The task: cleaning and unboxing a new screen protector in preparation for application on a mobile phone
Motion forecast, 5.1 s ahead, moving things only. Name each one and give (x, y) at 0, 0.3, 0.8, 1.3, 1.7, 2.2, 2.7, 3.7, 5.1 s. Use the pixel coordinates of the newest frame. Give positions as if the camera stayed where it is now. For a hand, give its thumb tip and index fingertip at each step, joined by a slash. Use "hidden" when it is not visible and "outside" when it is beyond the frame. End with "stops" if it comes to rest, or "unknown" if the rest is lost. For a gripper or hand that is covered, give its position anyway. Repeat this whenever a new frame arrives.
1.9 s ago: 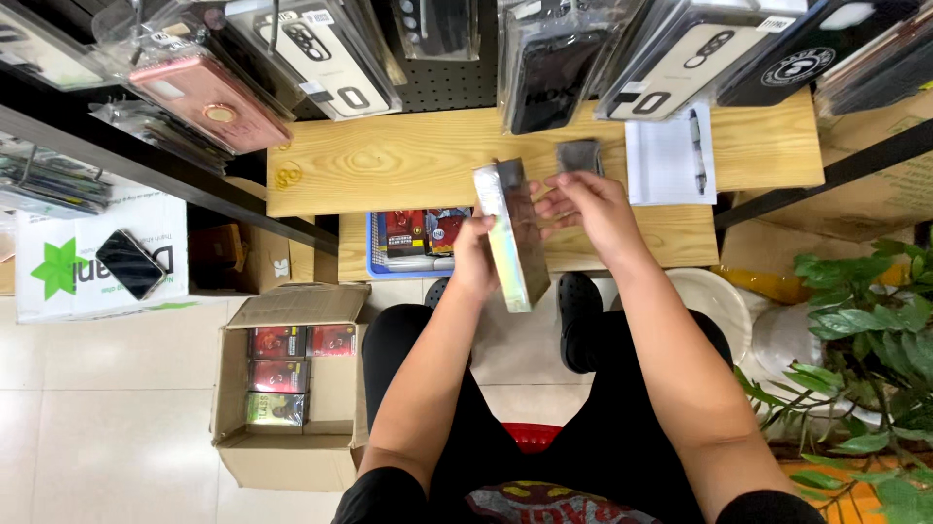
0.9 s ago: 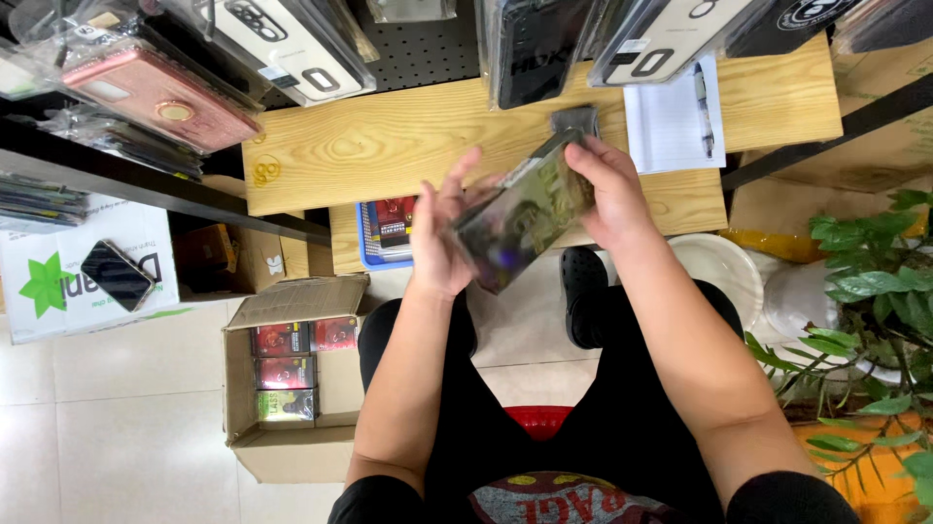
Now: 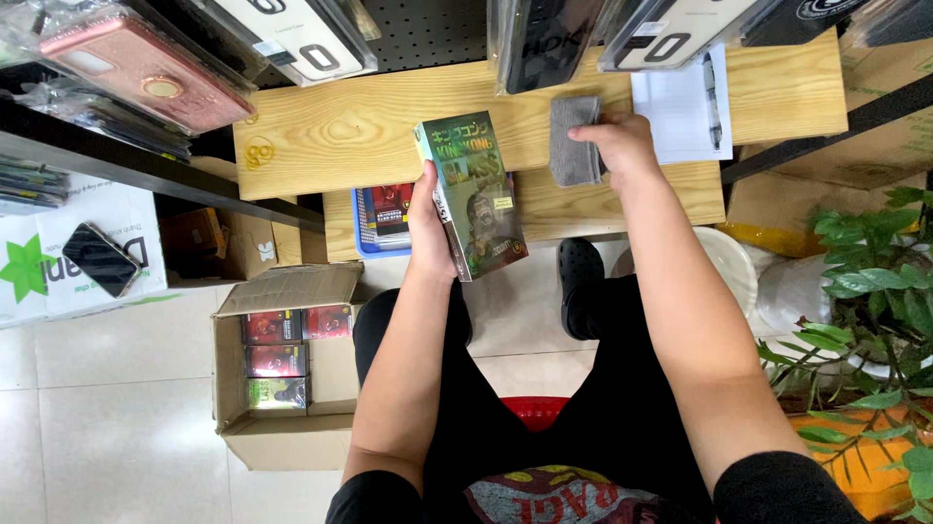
holographic screen protector box: (471, 195) (463, 188) (455, 180) (478, 192) (517, 231) (502, 202) (438, 184) (470, 187) (537, 255)
gray cleaning cloth: (574, 141) (549, 164) (469, 225) (474, 227) (530, 159) (499, 200) (472, 274) (480, 226) (575, 189)
left hand: (434, 157)/(482, 151) (426, 154)/(458, 144) (409, 160)/(470, 148) (425, 166)/(493, 159) (493, 168)/(538, 185) (446, 165)/(502, 168) (380, 151)/(433, 130) (407, 176)/(489, 168) (550, 298)/(544, 214)
right hand: (563, 128)/(580, 119) (556, 148)/(563, 128) (482, 249)/(464, 245) (476, 254)/(456, 252) (531, 185)/(513, 172) (481, 238)/(462, 233) (508, 271)/(488, 270) (465, 273)/(441, 257) (602, 248)/(552, 225)

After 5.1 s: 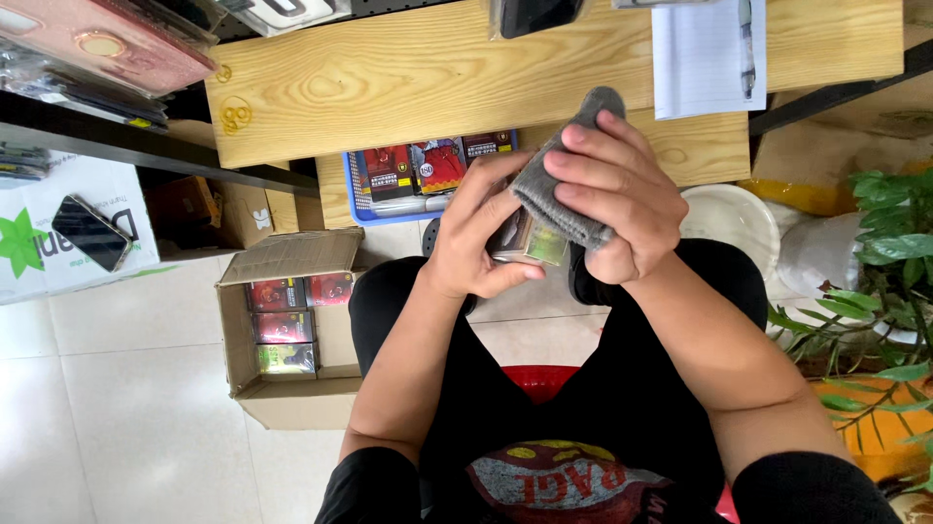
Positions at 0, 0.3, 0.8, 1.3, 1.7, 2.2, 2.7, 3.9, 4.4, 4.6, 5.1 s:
holographic screen protector box: (534, 233) (545, 205) (536, 217) (517, 199) (458, 179) (398, 144) (508, 197) (389, 133) (523, 211) (499, 197) (420, 150)
gray cleaning cloth: (569, 172) (598, 152) (566, 183) (563, 120) (495, 192) (514, 267) (552, 125) (527, 194) (520, 140) (510, 161) (460, 236)
left hand: (548, 281)/(543, 185) (545, 280)/(541, 174) (544, 277)/(534, 170) (458, 184)/(499, 150) (393, 142)/(452, 121) (342, 125)/(390, 101) (455, 144)/(508, 125) (313, 135)/(382, 79) (492, 159)/(550, 159) (458, 141)/(516, 121) (343, 136)/(417, 95)
right hand: (608, 226)/(551, 198) (591, 165)/(589, 134) (599, 211)/(552, 180) (580, 164)/(577, 105) (518, 222)/(493, 184) (537, 275)/(498, 257) (574, 146)/(558, 112) (533, 182)/(519, 165) (554, 145)/(549, 120) (500, 202)/(477, 177) (457, 295)/(424, 278)

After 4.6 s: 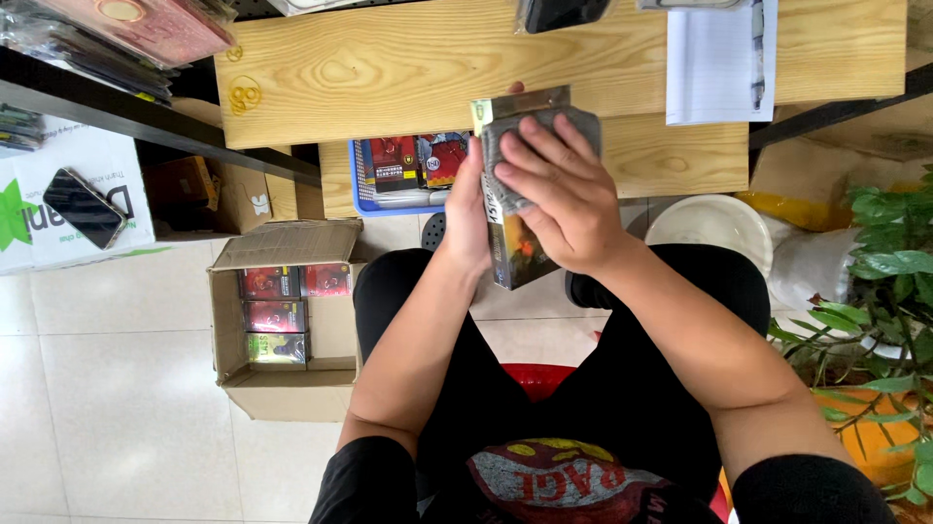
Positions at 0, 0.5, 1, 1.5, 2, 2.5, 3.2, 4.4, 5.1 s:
holographic screen protector box: (518, 189) (439, 138) (405, 133) (532, 208) (463, 163) (416, 150) (509, 178) (459, 151) (474, 159)
gray cleaning cloth: (532, 153) (477, 225) (503, 251) (546, 142) (474, 219) (474, 254) (557, 140) (509, 202) (509, 193)
left hand: (480, 130)/(540, 114) (363, 119)/(441, 82) (338, 109)/(401, 67) (520, 154)/(505, 95) (428, 124)/(433, 85) (354, 111)/(361, 77) (502, 147)/(459, 96) (417, 118)/(391, 86) (444, 120)/(423, 88)
right hand: (519, 193)/(498, 166) (471, 284)/(438, 266) (511, 230)/(496, 212) (572, 165)/(561, 139) (487, 251)/(463, 234) (491, 268)/(467, 253) (555, 112)/(581, 107) (497, 187)/(519, 171) (502, 172)/(526, 151)

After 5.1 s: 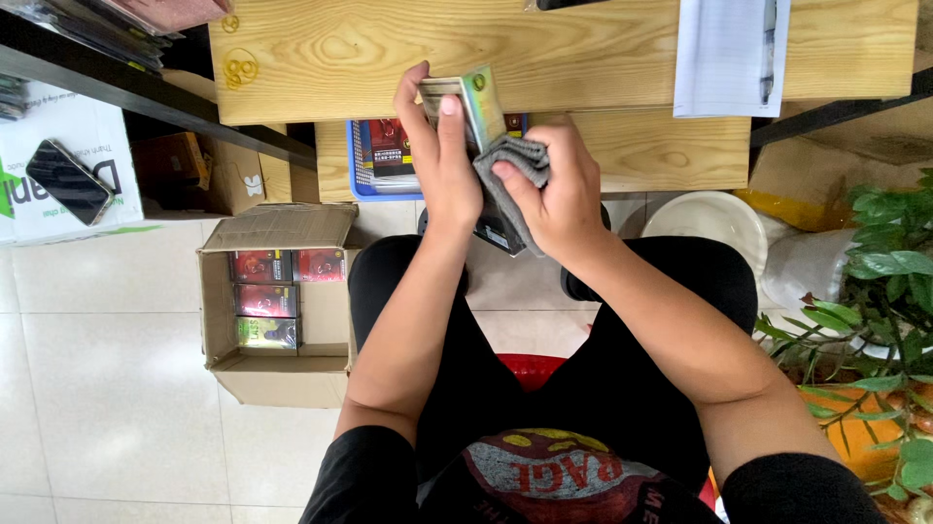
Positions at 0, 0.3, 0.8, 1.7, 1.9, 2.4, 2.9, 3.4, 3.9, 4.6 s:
holographic screen protector box: (478, 146) (428, 125) (430, 121) (535, 168) (514, 149) (442, 114) (476, 106) (469, 117) (536, 191) (466, 127)
gray cleaning cloth: (513, 182) (494, 223) (495, 226) (612, 84) (561, 133) (498, 226) (504, 206) (574, 159) (548, 115) (487, 206)
left hand: (450, 104)/(428, 70) (373, 84)/(376, 62) (369, 86)/(431, 119) (492, 110)/(560, 111) (465, 105)/(519, 94) (394, 93)/(449, 80) (414, 93)/(454, 81) (436, 111)/(488, 87) (494, 132)/(541, 107) (394, 104)/(457, 40)
right hand: (507, 160)/(532, 140) (478, 207)/(501, 185) (481, 213)/(505, 192) (619, 105)/(623, 65) (567, 142)/(576, 108) (511, 244)/(499, 231) (519, 219)/(504, 206) (587, 145)/(591, 123) (557, 153)/(535, 124) (470, 248)/(444, 244)

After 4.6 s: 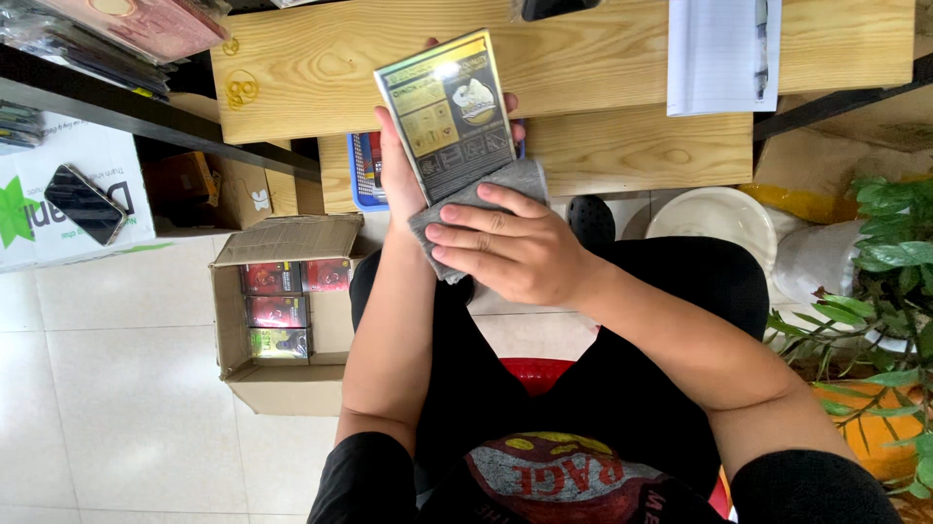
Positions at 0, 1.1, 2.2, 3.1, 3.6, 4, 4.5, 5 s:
holographic screen protector box: (452, 134) (527, 189) (517, 175) (440, 134) (435, 136) (521, 183) (456, 123) (419, 124)
gray cleaning cloth: (475, 211) (525, 142) (548, 106) (482, 234) (527, 207) (548, 103) (486, 187) (546, 167)
left hand: (380, 115)/(440, 50) (497, 146)/(532, 98) (460, 147)/(502, 75) (365, 110)/(482, 92) (356, 102)/(459, 75) (490, 120)/(524, 82) (387, 97)/(483, 83) (342, 113)/(402, 67)
right hand: (459, 253)/(434, 250) (533, 193)/(501, 154) (575, 134)/(553, 98) (453, 278)/(430, 270) (548, 205)/(524, 181) (536, 133)/(525, 107) (472, 231)/(450, 217) (558, 158)/(551, 133)

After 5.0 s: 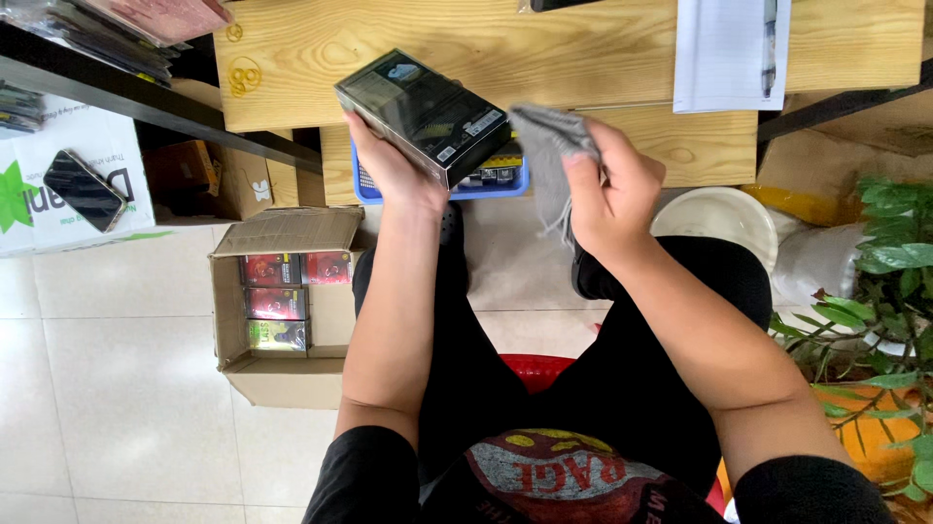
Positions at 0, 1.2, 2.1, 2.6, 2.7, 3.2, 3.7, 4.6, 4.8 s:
holographic screen protector box: (424, 118) (440, 116) (401, 118) (461, 117) (503, 134) (484, 126) (415, 111) (485, 166) (475, 158)
gray cleaning cloth: (553, 163) (471, 183) (451, 223) (626, 82) (636, 64) (502, 178) (476, 247) (621, 74) (603, 65)
left hand: (348, 105)/(409, 60) (367, 115)/(401, 75) (347, 127)/(366, 76) (383, 113)/(467, 64) (449, 117)/(458, 46) (420, 103)/(464, 52) (339, 86)/(444, 43) (416, 152)/(506, 78) (407, 141)/(515, 95)
right hand: (565, 155)/(558, 129) (468, 216)/(441, 209) (468, 237)/(441, 227) (653, 86)/(651, 63) (657, 82)/(664, 51) (489, 218)/(465, 199) (469, 272)/(453, 267) (633, 21)/(653, 58) (610, 42)/(610, 43)

